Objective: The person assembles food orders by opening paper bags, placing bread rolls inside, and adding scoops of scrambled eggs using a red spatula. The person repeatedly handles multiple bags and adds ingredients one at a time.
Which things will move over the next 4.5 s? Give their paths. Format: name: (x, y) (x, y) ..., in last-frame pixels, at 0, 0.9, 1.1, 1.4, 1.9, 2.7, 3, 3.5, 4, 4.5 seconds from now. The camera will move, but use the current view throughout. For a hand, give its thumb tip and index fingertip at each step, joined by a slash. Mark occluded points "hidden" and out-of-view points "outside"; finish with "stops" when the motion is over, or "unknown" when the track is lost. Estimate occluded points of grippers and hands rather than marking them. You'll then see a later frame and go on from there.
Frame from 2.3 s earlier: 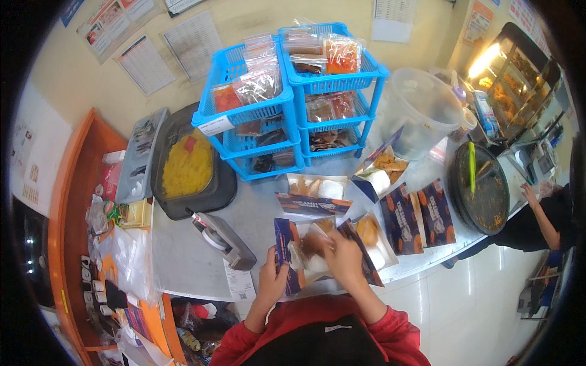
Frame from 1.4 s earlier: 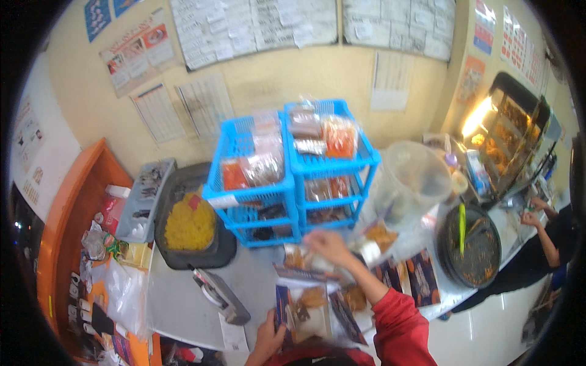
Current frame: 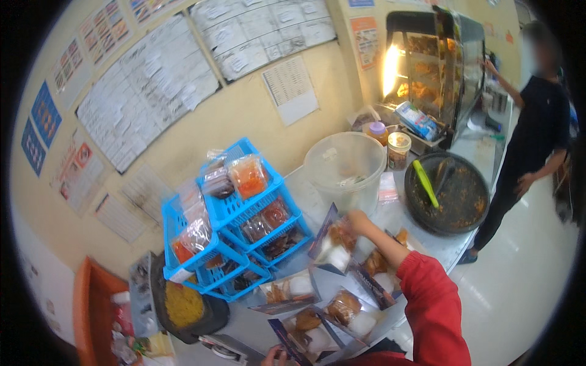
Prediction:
purple paper meal box: (409, 245) (409, 245) (409, 245) (409, 245) (409, 245) (409, 245) (396, 260) (408, 253) (403, 255) (403, 255)
brown sauce packet: hidden hidden hidden (220, 181) (221, 158) (434, 257) (393, 251) (402, 242) hidden hidden
left hand: (285, 352)/(279, 345) (277, 351)/(274, 344) (281, 355)/(278, 348) (270, 362)/(272, 357) (266, 361)/(265, 355) (428, 295)/(426, 275) (416, 306)/(411, 293) (409, 308)/(410, 294) outside (261, 321)/(263, 320)
right hand: (338, 231)/(345, 226) (355, 234)/(354, 232) (271, 206)/(271, 196) (220, 183)/(222, 176) (225, 145)/(227, 145) (444, 247)/(437, 250) (397, 253)/(393, 248) (409, 245)/(404, 240) (367, 301)/(364, 298) (314, 317)/(307, 309)

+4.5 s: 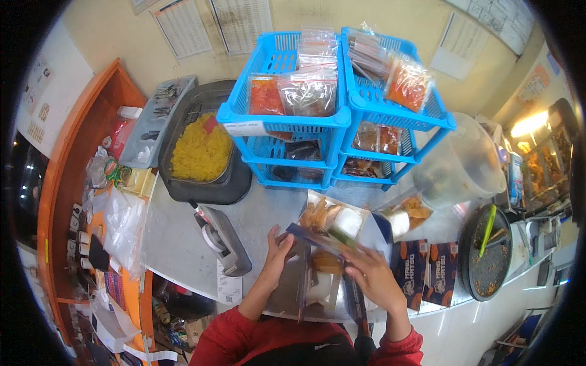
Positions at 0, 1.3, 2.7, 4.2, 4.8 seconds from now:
purple paper meal box: (320, 279) (332, 282) stops
purple paper meal box: (330, 224) (376, 206) (339, 220) (325, 227) (326, 223)
brown sauce packet: hidden hidden hidden (405, 202) (452, 137)
left hand: (286, 233)/(279, 227) (321, 290)/(316, 271) (315, 229)/(315, 218) (312, 241)/(329, 211) (314, 234)/(330, 204)
right hand: (349, 272)/(347, 256) (388, 208)/(389, 205) (307, 228)/(304, 216) (388, 202)/(389, 199) (458, 136)/(454, 132)

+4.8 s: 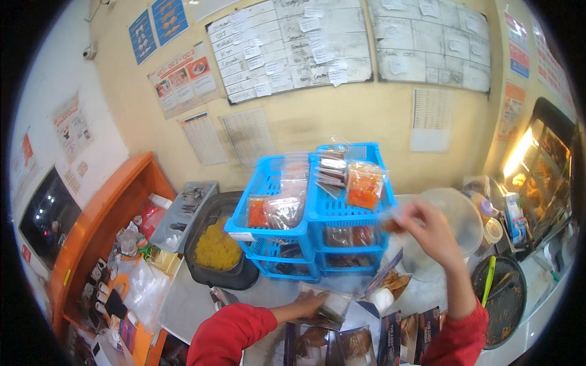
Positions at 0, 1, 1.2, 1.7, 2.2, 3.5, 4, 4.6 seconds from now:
brown sauce packet: hidden (431, 324) (431, 325) (412, 325) (414, 328) (379, 242) hidden hidden
brown sauce packet: (311, 295) (306, 228) (311, 164) (332, 197) (332, 197) (332, 197) hidden hidden
left hand: (313, 316)/(328, 291) (294, 224)/(301, 210) (303, 166)/(311, 149) (305, 348)/(312, 335) (305, 349)/(303, 347) (240, 306)/(238, 289) (211, 362)/(207, 351) (205, 359)/(200, 350)
right hand: (397, 221)/(398, 217) (432, 329)/(443, 319) (434, 327)/(441, 321) (417, 341)/(413, 333) (419, 334)/(420, 323) (394, 231)/(397, 218) (473, 286)/(477, 261) (425, 324)/(423, 311)

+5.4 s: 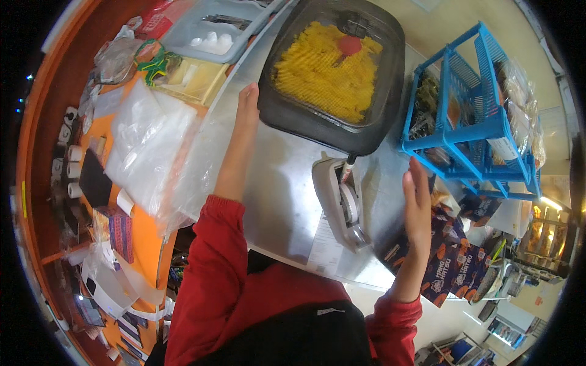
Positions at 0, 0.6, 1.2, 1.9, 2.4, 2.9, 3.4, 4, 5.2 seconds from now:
red scoop: (349, 46) (349, 46) (349, 46) (357, 49) (337, 71) (320, 72) (304, 93) (307, 85) (335, 82)
dark mesh food cover: (331, 73) (330, 72) outside stops
left hand: (253, 86)/(252, 86) (248, 79)/(247, 89) outside (312, 117)/(280, 88) unknown
right hand: (405, 180)/(414, 163) (396, 131)/(385, 138) (403, 78)/(404, 69) (367, 57)/(369, 54) (349, 89)/(346, 84) (341, 87)/(334, 84) (321, 108)/(316, 105) (331, 67)/(327, 70) (361, 87)/(359, 86)

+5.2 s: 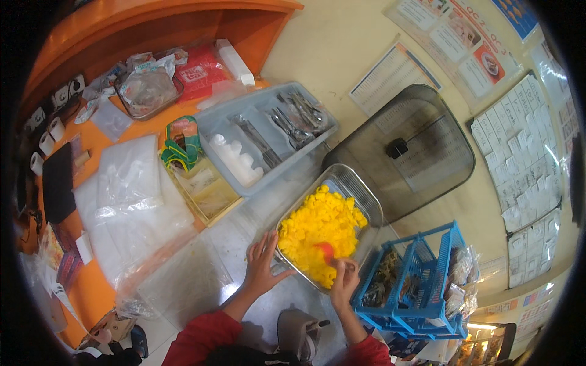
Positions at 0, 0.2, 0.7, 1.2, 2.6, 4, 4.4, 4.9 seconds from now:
red scoop: (324, 252) (318, 268) (317, 265) (332, 258) (314, 257) outside outside outside
right hand: (343, 262)/(341, 260) (338, 277)/(336, 275) (340, 264)/(338, 263) (352, 264)/(349, 263) (335, 257)/(332, 255) outside outside outside

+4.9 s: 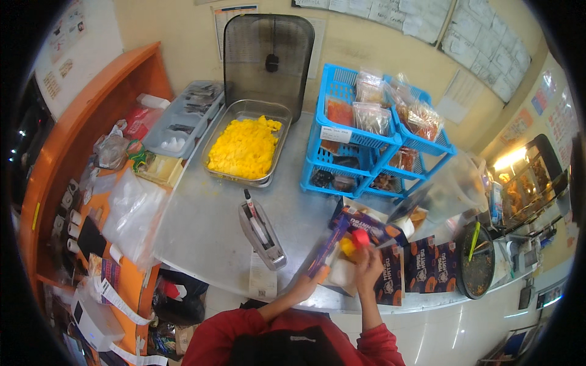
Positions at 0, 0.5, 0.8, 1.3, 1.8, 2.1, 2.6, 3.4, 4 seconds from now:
red scoop: (360, 238) (373, 242) (279, 178) (239, 154) (244, 173) (238, 169) (235, 169) (291, 158) (425, 273)
purple paper meal box: (337, 258) (346, 266) stops
left hand: (323, 267)/(325, 263) (323, 291)/(328, 275) (260, 272)/(268, 258) (241, 190)/(210, 170) (246, 186)/(211, 167) unknown
right hand: (367, 255)/(366, 251) (386, 258)/(385, 254) (298, 196)/(295, 190) (246, 161)/(246, 158) (252, 176)/(252, 176) (249, 163)/(249, 165) (243, 172)/(244, 174) (317, 154)/(314, 155) (446, 291)/(442, 282)

